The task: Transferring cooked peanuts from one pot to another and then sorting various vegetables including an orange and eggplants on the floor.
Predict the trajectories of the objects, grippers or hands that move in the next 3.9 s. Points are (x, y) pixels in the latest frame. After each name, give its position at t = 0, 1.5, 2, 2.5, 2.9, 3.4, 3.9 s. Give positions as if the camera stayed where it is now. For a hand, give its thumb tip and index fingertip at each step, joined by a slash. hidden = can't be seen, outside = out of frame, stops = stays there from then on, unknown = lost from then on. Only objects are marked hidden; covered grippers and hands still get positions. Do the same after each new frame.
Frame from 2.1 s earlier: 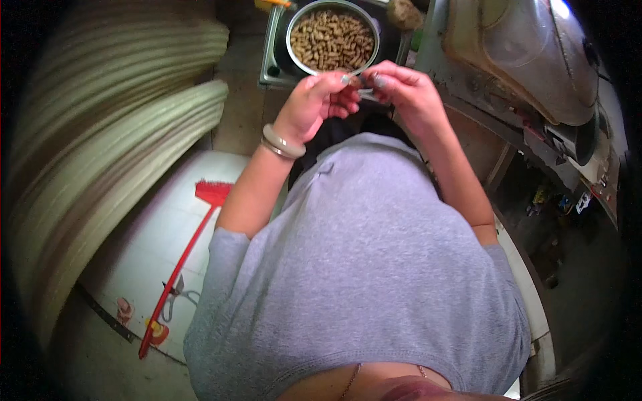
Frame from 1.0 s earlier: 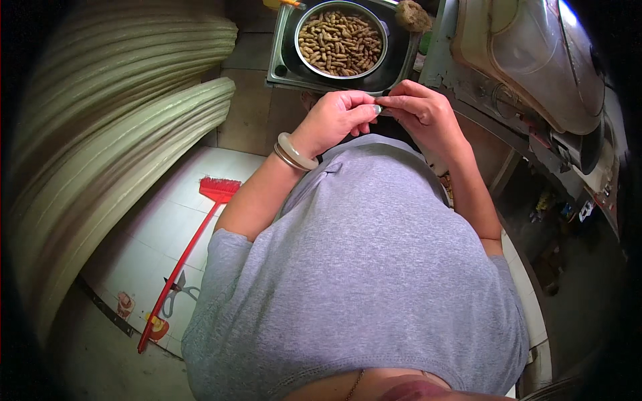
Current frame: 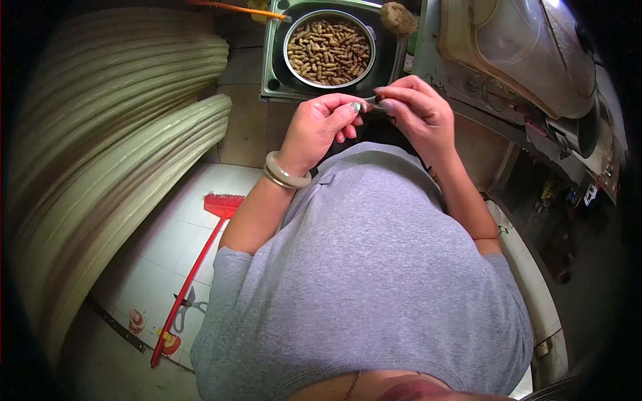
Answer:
peanut in shell: (375, 99) (361, 109) hidden hidden hidden hidden hidden
left hand: (357, 110)/(367, 110) (339, 86)/(371, 88) (255, 84)/(283, 69) (210, 140)/(227, 123) (207, 116)/(227, 103) (254, 85)/(271, 103) (431, 134)/(427, 131)
right hand: (389, 102)/(382, 90) (370, 115)/(367, 107) (299, 84)/(292, 75) outside outside (292, 70)/(288, 59) (439, 193)/(440, 186)

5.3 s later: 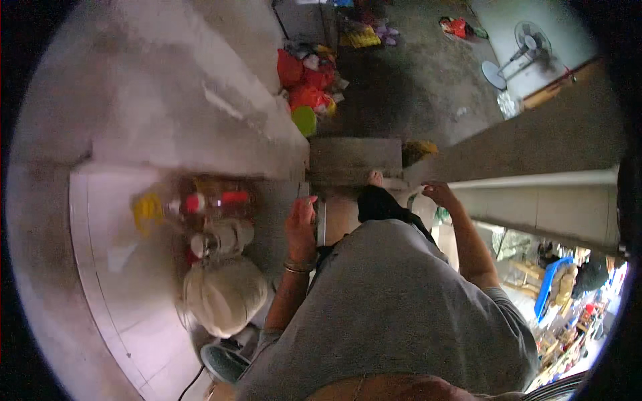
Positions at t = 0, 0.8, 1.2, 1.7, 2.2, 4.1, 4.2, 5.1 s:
long green gourd: hidden hidden hidden hidden hidden (467, 5) (467, 5) (459, 17)
left hand: (307, 203)/(315, 202) (345, 43)/(344, 45) (342, 32)/(344, 34) (343, 39)/(338, 41) (367, 10)/(363, 11) (457, 11)/(454, 16) (458, 13)/(455, 18) (454, 21)/(452, 19)
right hand: (422, 193)/(422, 185) (429, 135)/(428, 137) (429, 129)/(426, 131) (435, 74)/(437, 76) (442, 38)/(446, 41) (477, 19)/(475, 21) (477, 20)/(475, 22) (462, 23)/(462, 23)

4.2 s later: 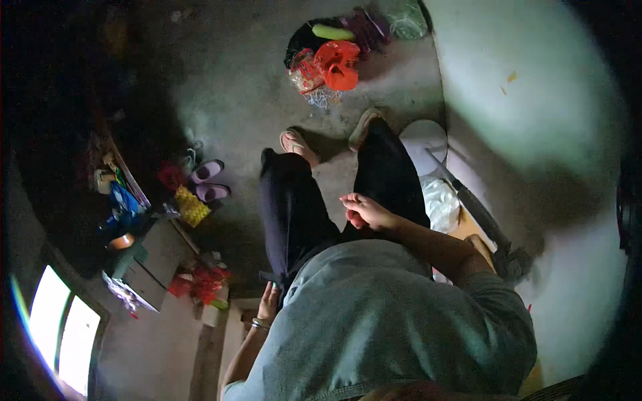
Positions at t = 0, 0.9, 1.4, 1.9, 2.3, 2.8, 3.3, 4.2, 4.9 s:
long green gourd: (333, 32) (324, 33) (327, 33) (327, 43) (319, 36) (302, 35) (270, 78) (287, 60) (317, 50)
left hand: (271, 288)/(271, 281) (300, 106)/(295, 96) (282, 103)/(275, 96) (287, 112)/(279, 104) (287, 102)/(278, 94) (293, 89)/(283, 81) (266, 75)/(274, 66) (272, 79)/(265, 75) (272, 83)/(271, 79)
right hand: (346, 201)/(341, 199) (341, 34)/(342, 30) (335, 31)/(332, 23) (330, 47)/(336, 36) (325, 30)/(318, 34) (312, 33)/(296, 32) (293, 83)/(282, 60) (295, 66)/(296, 56) (340, 35)/(342, 30)

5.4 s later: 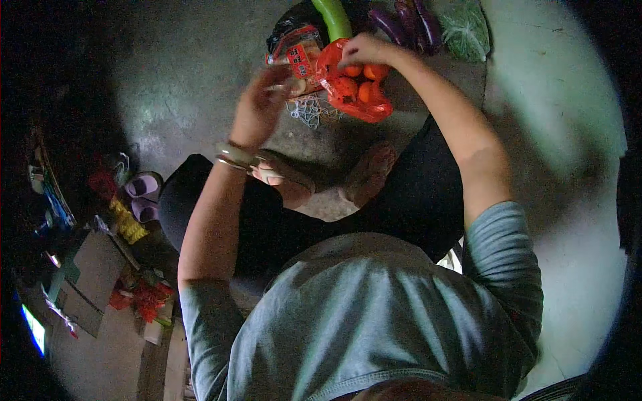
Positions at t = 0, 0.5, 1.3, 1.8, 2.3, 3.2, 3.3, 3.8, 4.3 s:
red plastic bag of oranges: (354, 81) (357, 77) (354, 89) (359, 91) (340, 94) (343, 101) stops
orange: hidden hidden hidden hidden (345, 60) (270, 53) (257, 49) (267, 43) (314, 47)
left hand: (293, 90)/(288, 70) (354, 146)/(352, 132) (336, 157)/(336, 151) (328, 143)/(331, 139) (315, 95)/(314, 85) (236, 47)/(274, 35) (219, 48)/(258, 31) (247, 40)/(255, 28) (300, 53)/(293, 33)
right hand: (347, 69)/(348, 61) (363, 62)/(356, 61) (354, 61)/(352, 52) (346, 66)/(347, 56) (364, 66)/(340, 46) (330, 69)/(332, 61) (330, 79)/(332, 72) (321, 75)/(314, 61) (320, 71)/(312, 18)

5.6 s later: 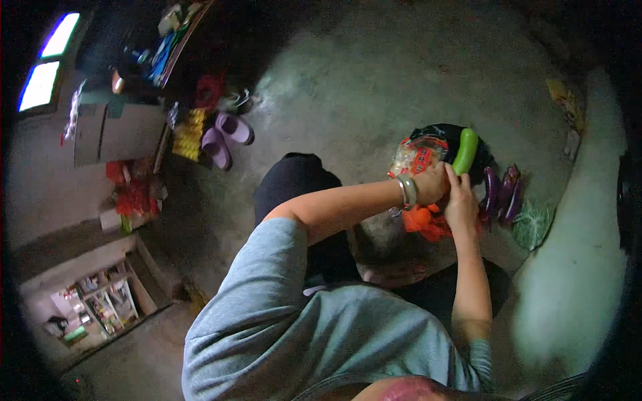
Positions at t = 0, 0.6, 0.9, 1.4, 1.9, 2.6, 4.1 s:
left hand: (441, 194)/(444, 177) (440, 167)/(449, 163) (447, 161)/(455, 157) (456, 183)/(464, 160) (457, 183)/(455, 169) (457, 185)/(453, 168) (457, 188)/(463, 175)
right hand: (458, 194)/(450, 166) (454, 188)/(468, 161) (457, 181)/(482, 155) (462, 182)/(470, 161) (461, 177)/(468, 162) (467, 176)/(471, 162) (465, 174)/(478, 161)

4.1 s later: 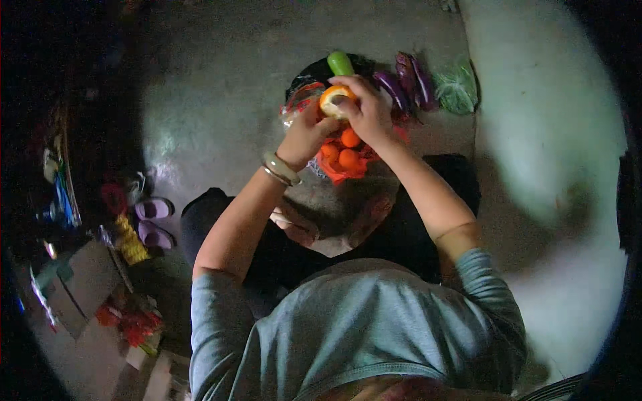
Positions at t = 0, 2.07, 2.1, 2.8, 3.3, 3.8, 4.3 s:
orange: (338, 102) (351, 89) (348, 88) (334, 98) (327, 103) (331, 102) (343, 114)
left hand: (336, 118)/(335, 102) (333, 115)/(338, 106) (334, 117)/(339, 109) (334, 116)/(339, 108) (328, 116)/(334, 107) (324, 114)/(324, 101) (323, 110)/(324, 104)
right hand: (330, 102)/(334, 79) (375, 72)/(349, 72) (372, 74)/(352, 71) (328, 101)/(336, 81) (319, 100)/(328, 86) (329, 91)/(330, 81) (349, 87)/(332, 76)

